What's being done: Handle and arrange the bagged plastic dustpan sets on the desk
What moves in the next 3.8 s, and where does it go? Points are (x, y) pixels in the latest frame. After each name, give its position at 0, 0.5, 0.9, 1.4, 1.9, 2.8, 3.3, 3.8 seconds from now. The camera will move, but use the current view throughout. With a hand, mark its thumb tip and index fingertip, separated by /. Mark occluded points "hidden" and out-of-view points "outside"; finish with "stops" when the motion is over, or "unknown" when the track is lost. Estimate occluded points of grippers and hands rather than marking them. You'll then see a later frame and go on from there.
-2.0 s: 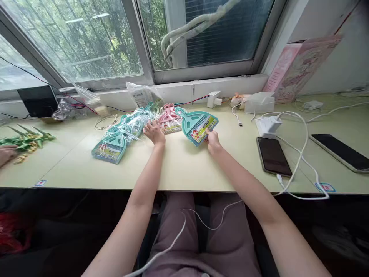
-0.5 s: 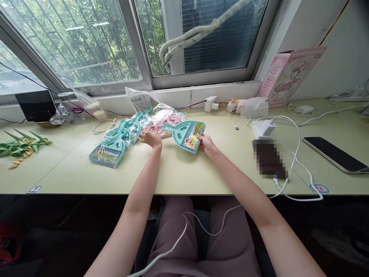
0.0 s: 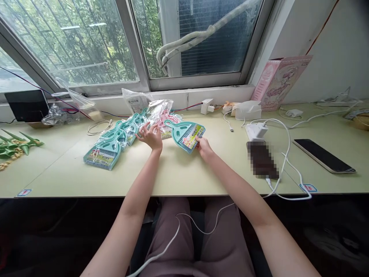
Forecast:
teal dustpan and brush set: (187, 135) (195, 131) (199, 127) (187, 137) (189, 133) (193, 124) (187, 127) (194, 126)
clear plastic bag: (160, 113) (161, 121) (163, 122) (164, 121) (170, 114) (183, 108) (185, 114) (192, 116)
left hand: (158, 127)/(159, 126) (160, 133)/(162, 132) (159, 134)/(162, 133) (159, 131)/(161, 129) (176, 131)/(179, 130) (164, 131)/(154, 117) (162, 125)/(181, 123) unknown
right hand: (195, 137)/(194, 136) (202, 135)/(201, 134) (205, 130)/(205, 130) (196, 137)/(195, 136) (197, 135)/(196, 134) (200, 127)/(200, 127) (196, 130)/(196, 130) (200, 130)/(201, 129)

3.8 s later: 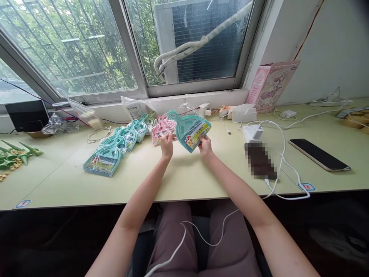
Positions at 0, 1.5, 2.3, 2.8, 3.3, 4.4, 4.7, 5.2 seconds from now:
clear plastic bag: (189, 121) (191, 124) (191, 124) (193, 124) (194, 125) (194, 130) stops
right hand: (197, 134)/(198, 133) (204, 130)/(203, 132) (200, 129)/(201, 130) (197, 133)/(201, 131) (198, 135)/(201, 134) (198, 137)/(201, 136) (196, 139)/(198, 138) (196, 139)/(199, 138)

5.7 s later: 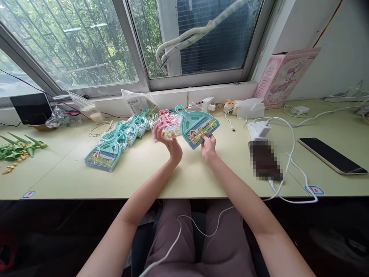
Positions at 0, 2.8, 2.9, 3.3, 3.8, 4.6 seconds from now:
teal dustpan and brush set: (198, 127) (177, 132) (183, 128) (209, 119) (206, 124) (197, 124)
clear plastic bag: (198, 124) (177, 128) (183, 125) (209, 117) (207, 122) (197, 122)
left hand: (171, 133)/(165, 127) (189, 135)/(190, 130) (190, 136)/(192, 133) (202, 144)/(203, 149) (203, 150)/(205, 154) (195, 137)/(190, 133)
right hand: (201, 133)/(204, 130) (183, 135)/(186, 132) (190, 132)/(192, 129) (211, 126)/(213, 121) (210, 128)/(212, 124) (201, 131)/(203, 128)

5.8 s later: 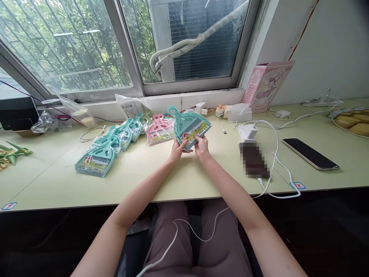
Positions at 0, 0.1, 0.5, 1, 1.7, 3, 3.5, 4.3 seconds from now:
teal dustpan and brush set: (190, 127) (190, 127) (190, 128) (190, 127) (172, 130) (176, 134) (181, 133) (187, 133)
clear plastic bag: (190, 125) (190, 126) (190, 126) (190, 126) (173, 131) (176, 135) (181, 134) (187, 133)
left hand: (189, 139)/(183, 137) (189, 139)/(183, 137) (189, 139)/(184, 136) (189, 139)/(183, 138) (172, 137)/(170, 137) (170, 140)/(165, 139) (176, 142)/(173, 142) (183, 144)/(180, 145)
right hand: (194, 134)/(197, 130) (194, 134)/(197, 130) (194, 134)/(197, 130) (194, 136)/(197, 132) (184, 140)/(183, 134) (199, 137)/(196, 139) (201, 130)/(197, 132) (207, 128)/(204, 130)

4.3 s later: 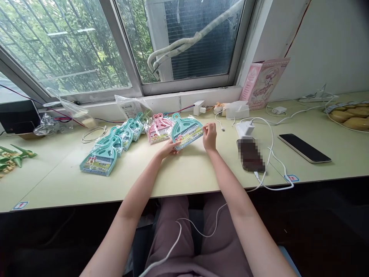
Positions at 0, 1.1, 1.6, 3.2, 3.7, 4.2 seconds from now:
teal dustpan and brush set: (186, 132) (185, 131) (186, 129) (183, 134) (187, 128) (163, 125)
clear plastic bag: (186, 132) (185, 131) (186, 129) (183, 134) (187, 128) (163, 125)
left hand: (183, 142)/(179, 143) (179, 141)/(177, 136) (179, 138)/(181, 133) (174, 132)/(174, 135) (177, 135)/(174, 132) (153, 133)/(151, 130)
right hand: (205, 126)/(202, 128) (196, 131)/(198, 127) (198, 128)/(201, 126) (193, 133)/(197, 131) (196, 131)/(200, 130) (190, 133)/(186, 134)

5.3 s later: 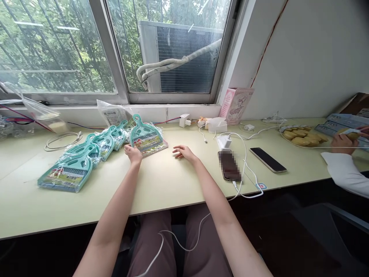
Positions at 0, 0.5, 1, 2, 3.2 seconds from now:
left hand: (134, 148)/(132, 145) (124, 147)/(119, 142) (127, 144)/(133, 139) (129, 145)/(127, 140) unknown
right hand: (177, 149)/(173, 149) (176, 150)/(173, 150) (176, 150)/(173, 150) (180, 149)/(176, 147) (171, 148)/(168, 142)

